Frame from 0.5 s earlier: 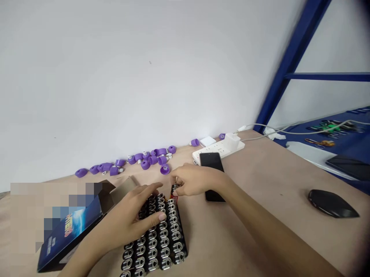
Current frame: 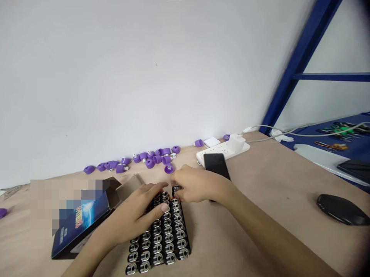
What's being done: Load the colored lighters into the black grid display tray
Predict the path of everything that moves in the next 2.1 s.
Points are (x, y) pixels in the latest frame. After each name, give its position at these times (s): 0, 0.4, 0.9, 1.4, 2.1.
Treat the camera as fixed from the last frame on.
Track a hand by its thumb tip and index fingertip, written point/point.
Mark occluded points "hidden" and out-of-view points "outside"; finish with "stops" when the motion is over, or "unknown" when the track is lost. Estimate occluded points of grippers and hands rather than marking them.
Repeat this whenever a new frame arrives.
left hand: (166, 204)/(169, 186) (165, 199)/(170, 190) (166, 200)/(170, 196) (168, 199)/(172, 196) (165, 197)/(169, 203)
right hand: (179, 195)/(179, 195) (174, 191)/(172, 198) (176, 193)/(170, 199) (171, 194)/(171, 200) (169, 192)/(171, 196)

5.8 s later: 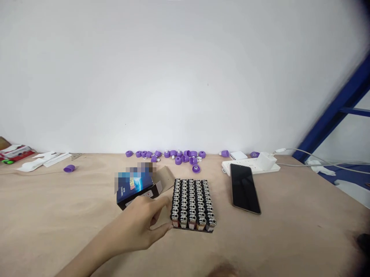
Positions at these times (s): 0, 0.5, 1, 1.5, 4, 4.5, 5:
red lighter: (175, 220) (175, 221) outside outside hidden hidden hidden
red lighter: hidden hidden hidden hidden (175, 217) (175, 215) (177, 246)
left hand: (173, 228)/(174, 221) (172, 221)/(170, 226) (195, 266)/(181, 259) (200, 255)/(189, 270) (170, 213)/(174, 206) (173, 214)/(174, 210) (178, 226)/(177, 225)

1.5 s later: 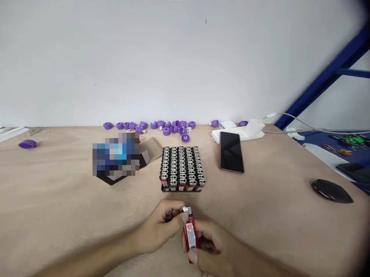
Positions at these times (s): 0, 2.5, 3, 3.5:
red lighter: hidden (165, 182) (164, 180) (166, 207)
left hand: (191, 211)/(179, 224) (159, 179)/(162, 171) (162, 179)/(163, 176) (168, 189)/(167, 189)

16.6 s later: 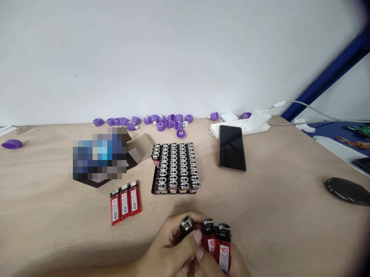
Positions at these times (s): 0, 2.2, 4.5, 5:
red lighter: (187, 233) (139, 192) stops
red lighter: hidden (197, 239) (144, 191) (144, 191)
red lighter: hidden (208, 242) hidden (143, 199)
left hand: (204, 230)/(207, 223) (168, 232)/(172, 209) (95, 204)/(95, 188) (116, 238)/(124, 209)

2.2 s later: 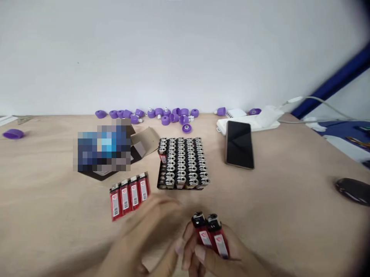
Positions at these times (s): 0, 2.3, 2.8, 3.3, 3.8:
red lighter: (203, 235) (149, 185) stops
red lighter: (219, 239) hidden (150, 194) (144, 186) (144, 187)
left hand: (178, 229)/(182, 205) (101, 197)/(100, 181) (123, 231)/(131, 202) (130, 245)/(143, 201) (128, 247)/(141, 202)

